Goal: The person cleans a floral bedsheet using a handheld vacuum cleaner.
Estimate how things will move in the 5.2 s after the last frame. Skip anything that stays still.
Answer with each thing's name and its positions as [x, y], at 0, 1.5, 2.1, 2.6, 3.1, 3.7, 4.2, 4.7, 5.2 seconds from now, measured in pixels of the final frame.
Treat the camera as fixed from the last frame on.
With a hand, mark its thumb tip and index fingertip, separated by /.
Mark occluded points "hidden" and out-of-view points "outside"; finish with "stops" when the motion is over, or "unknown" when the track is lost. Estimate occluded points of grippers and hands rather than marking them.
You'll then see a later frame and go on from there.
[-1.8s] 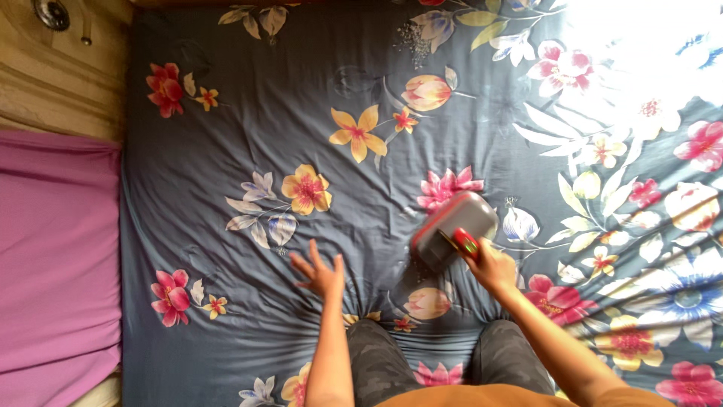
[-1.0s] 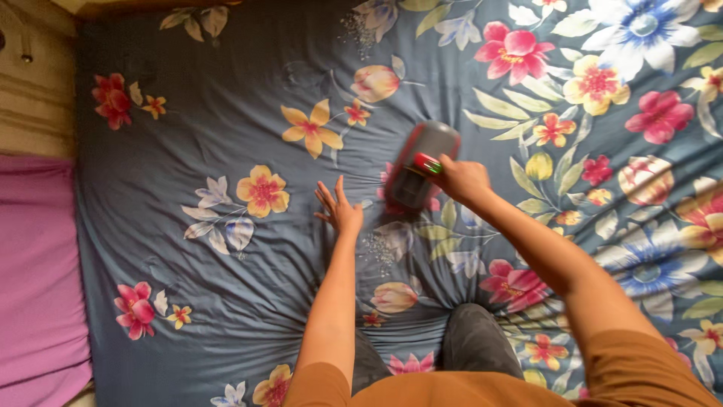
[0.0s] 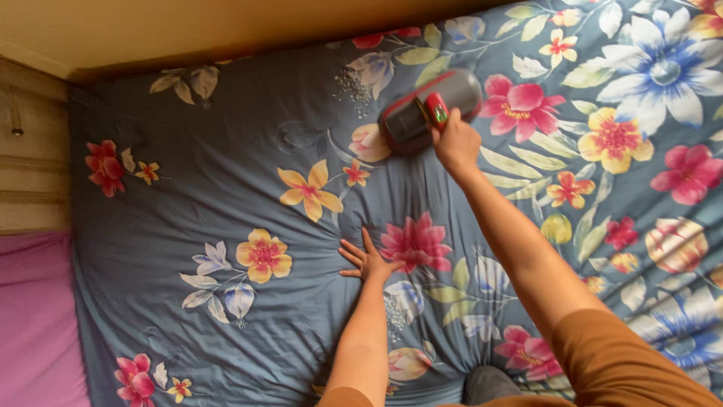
grey and red handheld vacuum cleaner: [430, 111] [484, 92] [517, 125] [586, 291] [552, 172] [562, 296] [476, 288] [376, 262] [466, 306]
left hand: [405, 265]/[360, 229] [404, 264]/[359, 229] [404, 262]/[358, 225] [391, 272]/[360, 230] [404, 326]/[384, 287] [395, 335]/[373, 298] [374, 346]/[346, 318] [339, 392]/[297, 368] [340, 394]/[297, 373]
right hand: [430, 125]/[452, 120] [487, 110]/[507, 103] [519, 140]/[545, 135] [581, 317]/[607, 322] [545, 181]/[571, 183] [567, 324]/[592, 322] [494, 310]/[509, 297] [387, 274]/[406, 261] [489, 330]/[497, 309]

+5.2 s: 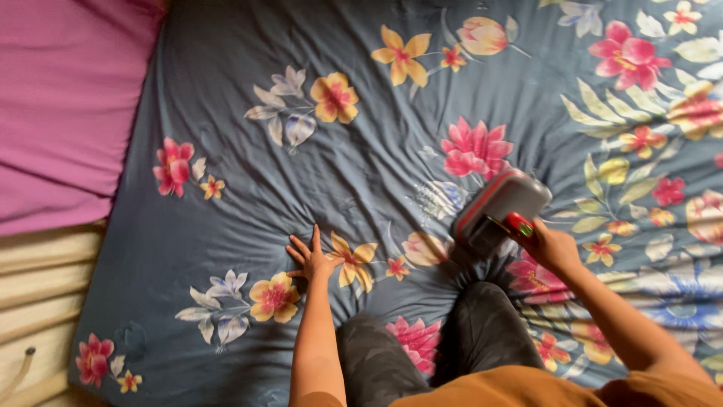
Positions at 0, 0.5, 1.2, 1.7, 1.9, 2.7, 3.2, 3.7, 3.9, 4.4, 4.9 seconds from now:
grey and red handheld vacuum cleaner: [502, 214] [449, 187] [258, 149] [314, 176] [372, 203] [294, 212] [251, 190] [223, 166] [217, 158] [220, 160] [326, 260]
left hand: [346, 261]/[315, 226] [297, 265]/[256, 245] [299, 266]/[261, 244] [299, 263]/[260, 242] [297, 266]/[258, 244] [285, 270]/[263, 254] [249, 311]/[212, 292] [210, 294]/[166, 272] [218, 291]/[176, 269] [217, 292]/[175, 270] [212, 297]/[171, 271]
right hand: [516, 239]/[530, 223] [464, 201]/[482, 194] [259, 161]/[276, 146] [325, 187]/[341, 173] [386, 220]/[404, 210] [303, 223]/[312, 203] [253, 201]/[270, 190] [222, 175]/[242, 170] [217, 167]/[235, 160] [222, 172]/[242, 164] [331, 281]/[350, 277]

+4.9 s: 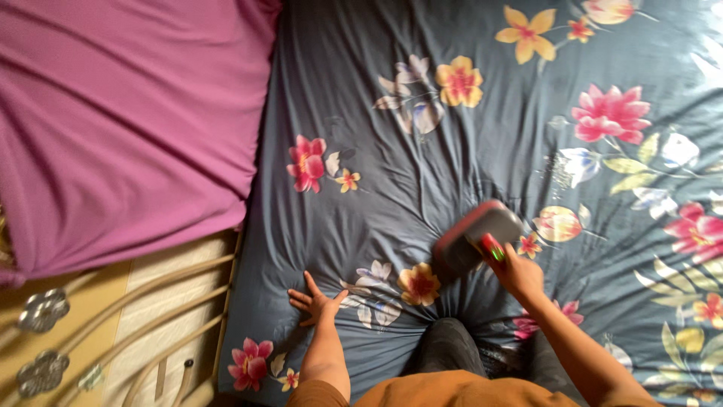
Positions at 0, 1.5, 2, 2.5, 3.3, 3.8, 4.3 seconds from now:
grey and red handheld vacuum cleaner: [477, 240] [477, 249] [568, 375] [492, 337] outside [421, 346] [337, 299]
left hand: [349, 292]/[304, 271] [394, 366]/[387, 318] [389, 362]/[384, 316] [383, 354]/[382, 319] [341, 405]/[340, 406] outside [286, 395]/[291, 390]
right hand: [488, 259]/[506, 253] [486, 267]/[504, 261] [581, 401]/[600, 396] [502, 356]/[518, 345] outside [433, 368]/[450, 358] [341, 311]/[360, 302]

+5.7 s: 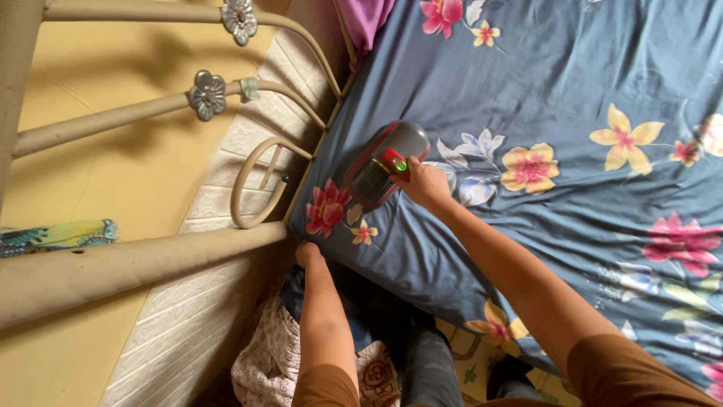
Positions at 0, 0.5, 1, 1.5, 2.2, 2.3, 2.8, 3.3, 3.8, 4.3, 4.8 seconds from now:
grey and red handheld vacuum cleaner: [386, 163] [439, 226] [501, 281] [395, 244] [572, 319] [591, 330] [668, 386] [667, 292] [668, 298] [699, 392] [682, 284]
left hand: [301, 234]/[306, 238] [373, 251]/[361, 226] [366, 245]/[357, 221] [345, 233]/[337, 220] [506, 289]/[498, 265] [525, 307]/[527, 283] [544, 355]/[554, 324] [552, 353]/[550, 320] [593, 386]/[615, 357] outside/[595, 375] outside/[576, 387]
right hand: [390, 178]/[410, 168] [451, 248]/[466, 234] [518, 309]/[535, 296] [404, 262]/[418, 246] [587, 342]/[604, 330] [611, 358]/[629, 346] outside [661, 308]/[678, 313] [668, 315]/[692, 314] outside [686, 301]/[710, 298]

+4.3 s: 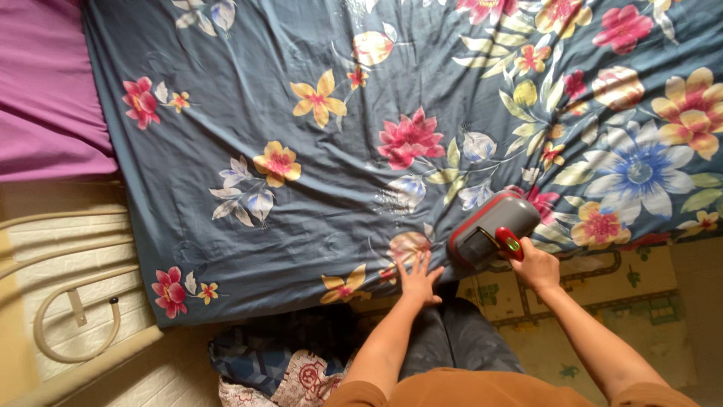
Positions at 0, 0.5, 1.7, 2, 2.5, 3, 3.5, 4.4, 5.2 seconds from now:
grey and red handheld vacuum cleaner: [494, 231] [419, 170] [589, 180] [551, 169] [502, 160] [579, 172] [470, 155] [689, 201] [641, 111]
left hand: [440, 303]/[441, 267] [441, 306]/[434, 285] [557, 238]/[552, 233] [575, 256]/[575, 250] [536, 247]/[536, 253] [453, 264]/[445, 264] [510, 249]/[493, 231] [550, 239]/[548, 212] [622, 257]/[606, 234]
right hand: [501, 254]/[523, 248] [428, 179]/[443, 165] [615, 200]/[631, 187] [573, 182]/[585, 167] [515, 169]/[525, 150] [605, 185]/[616, 169] [480, 165]/[490, 149] [694, 225]/[722, 221] [653, 124]/[669, 107]

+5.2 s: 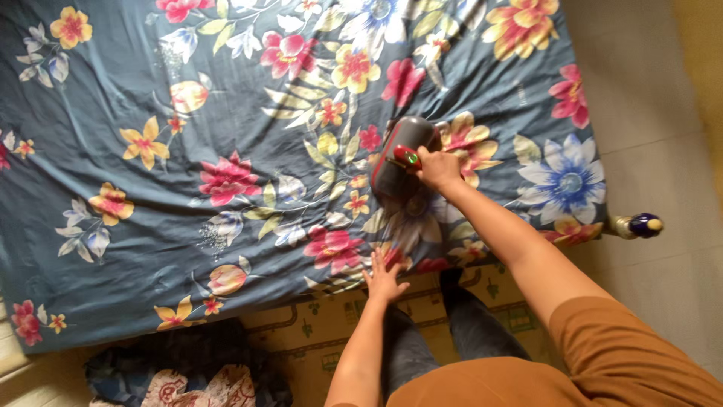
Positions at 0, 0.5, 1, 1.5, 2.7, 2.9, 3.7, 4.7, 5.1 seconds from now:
grey and red handheld vacuum cleaner: [403, 159] [525, 210] [506, 143] [519, 140] [495, 81] [521, 101] [552, 142] [561, 158] [466, 136]
left hand: [409, 287]/[403, 265] [441, 262]/[434, 235] [473, 243]/[468, 230] [490, 255]/[490, 249] [520, 225]/[499, 215] [553, 211]/[524, 199] [572, 223]/[569, 219] [592, 230]/[566, 208] [588, 207]/[573, 202]
right hand: [415, 171]/[424, 156] [530, 235]/[551, 231] [504, 161]/[522, 160] [522, 157]/[542, 152] [495, 93]/[516, 83] [528, 119]/[548, 104] [568, 156]/[582, 141] [580, 170]/[593, 153] [474, 137]/[480, 119]

